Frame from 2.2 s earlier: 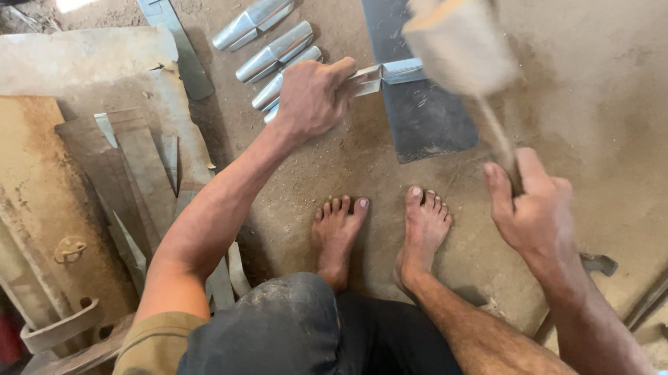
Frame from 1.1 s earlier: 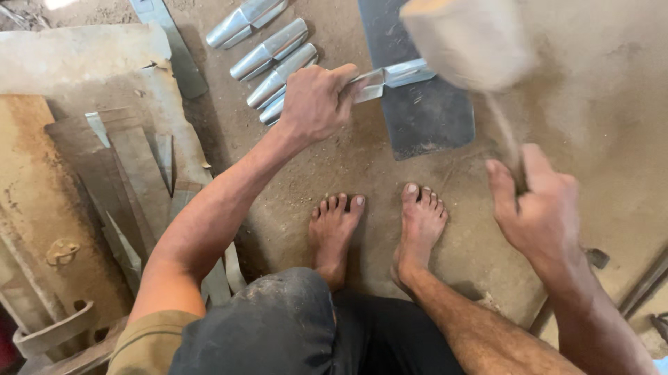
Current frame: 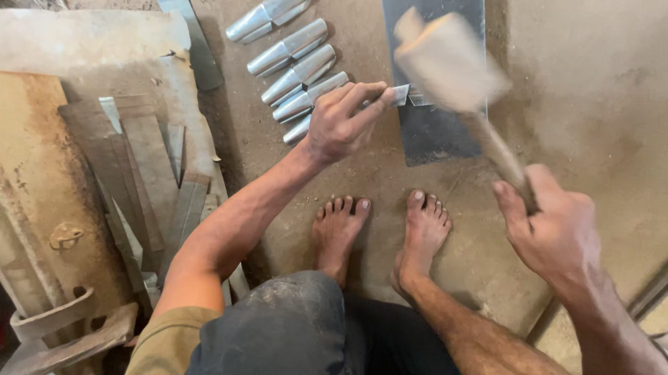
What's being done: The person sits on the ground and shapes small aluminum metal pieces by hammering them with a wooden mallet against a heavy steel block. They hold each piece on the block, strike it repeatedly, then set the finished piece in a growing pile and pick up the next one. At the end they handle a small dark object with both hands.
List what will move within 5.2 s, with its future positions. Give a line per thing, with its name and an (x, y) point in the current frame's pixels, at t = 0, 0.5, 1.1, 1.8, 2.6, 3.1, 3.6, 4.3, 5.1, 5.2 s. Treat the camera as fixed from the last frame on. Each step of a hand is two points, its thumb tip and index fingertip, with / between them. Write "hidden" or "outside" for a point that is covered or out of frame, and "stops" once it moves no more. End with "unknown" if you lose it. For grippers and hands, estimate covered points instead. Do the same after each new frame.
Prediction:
wooden mallet: (454, 71) (521, 88) (455, 87) (577, 84) (486, 110) (557, 114) (590, 83) (543, 93) (562, 143) (509, 110)
folded aluminum piece: (405, 96) (396, 89) (395, 83) (399, 82) (398, 96) (411, 89) (401, 98) (409, 98) (411, 90) (409, 91)
left hand: (380, 107)/(391, 91) (368, 99)/(377, 89) (362, 94)/(376, 80) (368, 89)/(379, 81) (386, 110)/(380, 102) (395, 103)/(390, 96) (384, 109)/(379, 104) (390, 106)/(398, 90) (386, 100)/(398, 82) (384, 100)/(396, 81)
right hand: (516, 197)/(528, 208) (516, 190)/(526, 200) (496, 185)/(509, 185) (516, 194)/(521, 212) (492, 193)/(507, 194) (512, 199)/(519, 210) (517, 187)/(524, 194) (521, 210)/(533, 215) (530, 199)/(533, 212) (517, 194)/(527, 211)

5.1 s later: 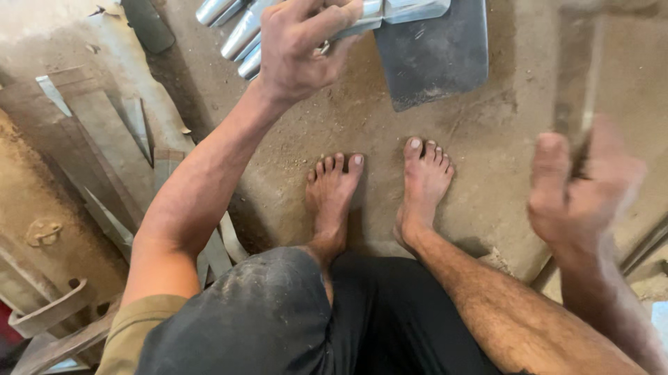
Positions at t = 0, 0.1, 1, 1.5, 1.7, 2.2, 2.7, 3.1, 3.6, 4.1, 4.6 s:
wooden mallet: (579, 57) (512, 23) (499, 25) (599, 113) outside outside (594, 15) (491, 13) (603, 21) (560, 17) outside
folded aluminum piece: (384, 12) (382, 15) (337, 119) stops
folded aluminum piece: (260, 90) (260, 90) (260, 90) (297, 75) (409, 6) outside (395, 25) (385, 22) (391, 14) (371, 18) (387, 4)
left hand: (360, 33)/(369, 5) (359, 33)/(368, 5) (330, 121)/(308, 99) (307, 95)/(294, 59) (396, 45)/outside (378, 28)/(373, 7) (368, 16)/(360, 35) (348, 27)/(348, 28) (351, 24)/(352, 17) (332, 24)/(337, 25) (370, 15)/(361, 51)
right hand: (538, 133)/(543, 147) (524, 128)/(536, 146) (515, 161)/(503, 181) (569, 168)/(551, 179) (571, 166)/(556, 185) (524, 140)/(520, 147) (547, 141)/(552, 154) (516, 134)/(533, 138) (526, 121)/(544, 129) (509, 124)/(525, 133) (504, 125)/(516, 137)

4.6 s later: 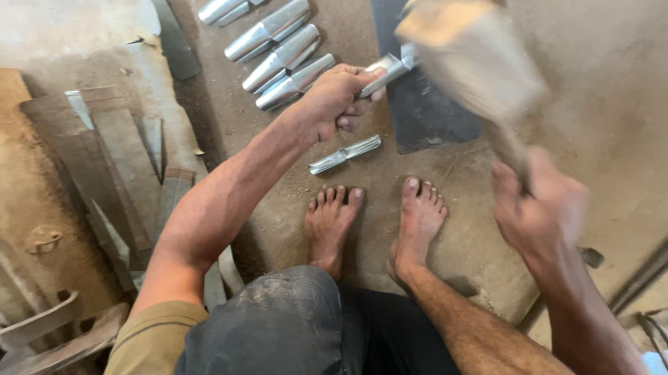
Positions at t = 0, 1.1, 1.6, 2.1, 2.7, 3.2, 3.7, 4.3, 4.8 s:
wooden mallet: (475, 63) (528, 63) (489, 68) (563, 55) (561, 64) (559, 53) (474, 81) (459, 59) (497, 48)
folded aluminum piece: (400, 63) (389, 82) (394, 70) (394, 72) (405, 89) (394, 79) (388, 73) (393, 63) (382, 65)
left hand: (383, 68)/(372, 98) (380, 85)/(369, 113) (375, 66)/(355, 73) (378, 66)/(355, 75) (398, 102)/(375, 117) (382, 93)/(383, 68) (365, 81)/(375, 66) (372, 67)/(378, 56) (367, 77)/(370, 57)
right hand: (496, 174)/(506, 185) (511, 179)/(520, 192) (494, 168)/(512, 141) (527, 173)/(534, 166) (538, 176)/(541, 157) (555, 194)/(549, 176) (494, 176)/(510, 173) (495, 172)/(505, 177) (501, 169)/(506, 175)

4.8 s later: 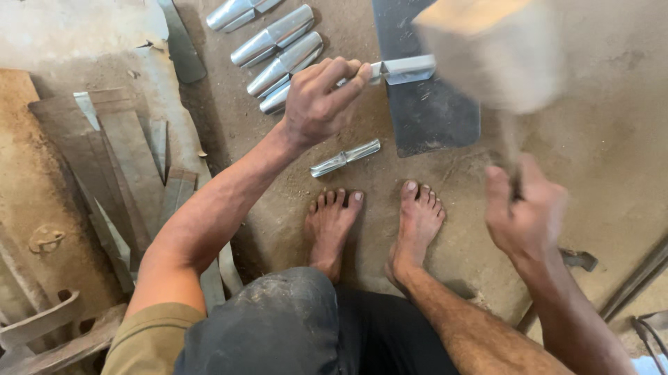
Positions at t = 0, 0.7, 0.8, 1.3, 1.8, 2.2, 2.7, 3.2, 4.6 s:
wooden mallet: (493, 57) (550, 83) (487, 78) (491, 87) (512, 88) (541, 78) (547, 64) (516, 61) (573, 64)
folded aluminum piece: (383, 72) (386, 95) (389, 89) (389, 91) (395, 87) (395, 87) (365, 93) (338, 146) (338, 146)
folded aluminum piece: (276, 100) (276, 100) (276, 100) (276, 100) (276, 100) (276, 100) (276, 100) (305, 84) (413, 78)
left hand: (368, 83)/(371, 64) (380, 105)/(373, 99) (384, 102)/(377, 94) (383, 101)/(377, 96) (389, 98)/(381, 94) (384, 102)/(384, 82) (358, 112)/(353, 96) (306, 98)/(302, 67) (403, 104)/(380, 72)
right hand: (498, 173)/(502, 179) (502, 178)/(510, 184) (500, 181)/(508, 187) (494, 178)/(504, 189) (492, 187)/(502, 198) (519, 195)/(526, 187) (522, 179)/(511, 179) (511, 187)/(496, 187) (532, 193)/(524, 194)

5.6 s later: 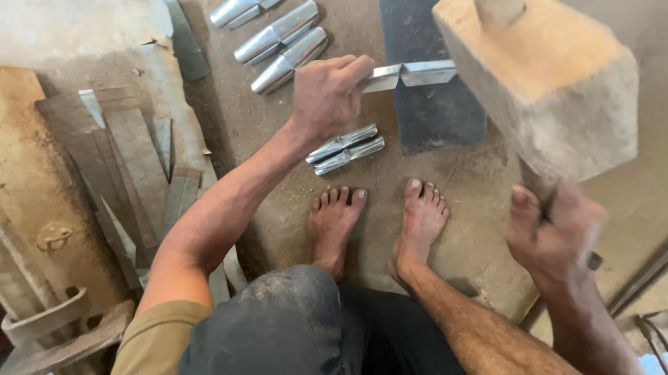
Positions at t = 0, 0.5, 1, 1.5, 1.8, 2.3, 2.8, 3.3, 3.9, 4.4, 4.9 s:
wooden mallet: (538, 89) (592, 92) (553, 83) (463, 63) (504, 62) (469, 85) (501, 71) (576, 75) (507, 55) (624, 70) (588, 58)
folded aluminum piece: (402, 75) (403, 69) (390, 71) (408, 76) (387, 88) (401, 77) (390, 84) (399, 80) (399, 74) (418, 89) (401, 72)
left hand: (366, 70)/(367, 75) (362, 73)/(370, 66) (354, 63)/(357, 68) (399, 73)/(386, 104) (375, 92)/(370, 115) (394, 77)/(386, 106) (380, 84)/(367, 112) (386, 77)/(364, 87) (378, 70)/(362, 80) (392, 104)/(365, 113) (388, 91)/(390, 65)
right hand: (513, 180)/(525, 183) (522, 182)/(525, 188) (509, 175)/(515, 181) (503, 182)/(511, 192) (511, 179)/(512, 186) (491, 175)/(503, 178) (500, 179)/(513, 188) (542, 192)/(553, 205) (513, 177)/(520, 180) (575, 195)/(557, 200) (562, 202)/(543, 205)

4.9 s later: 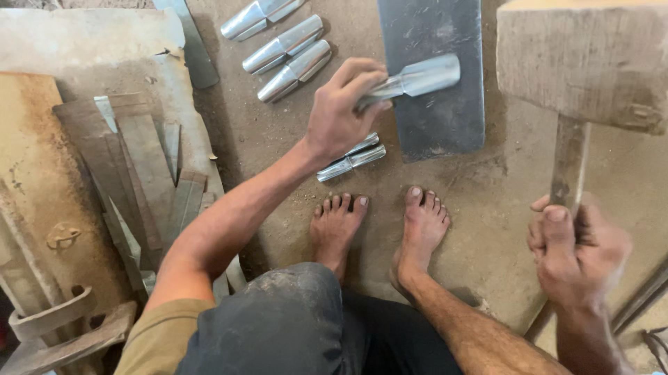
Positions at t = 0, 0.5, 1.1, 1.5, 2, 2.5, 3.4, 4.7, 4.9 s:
wooden mallet: (581, 71) (518, 93) (530, 87) (550, 69) (491, 101) (590, 106) (467, 77) (559, 66) (544, 81)
folded aluminum piece: (403, 82) (404, 88) (406, 79) (388, 82) (408, 87) (391, 98) (395, 101) (391, 87) (343, 124)
left hand: (390, 101)/(392, 75) (376, 103)/(392, 78) (379, 87)/(399, 67) (361, 94)/(374, 77) (398, 100)/(390, 99) (380, 110)/(375, 106) (382, 112)/(377, 108) (369, 109)/(373, 87) (342, 139)/(334, 121)
right hand: (559, 209)/(541, 212) (501, 183)/(517, 190) (510, 182)/(518, 193) (508, 176)/(515, 183) (504, 196)/(509, 212) (516, 189)/(519, 192) (507, 189)/(513, 194) (525, 189)/(521, 191) (527, 207)/(510, 208)

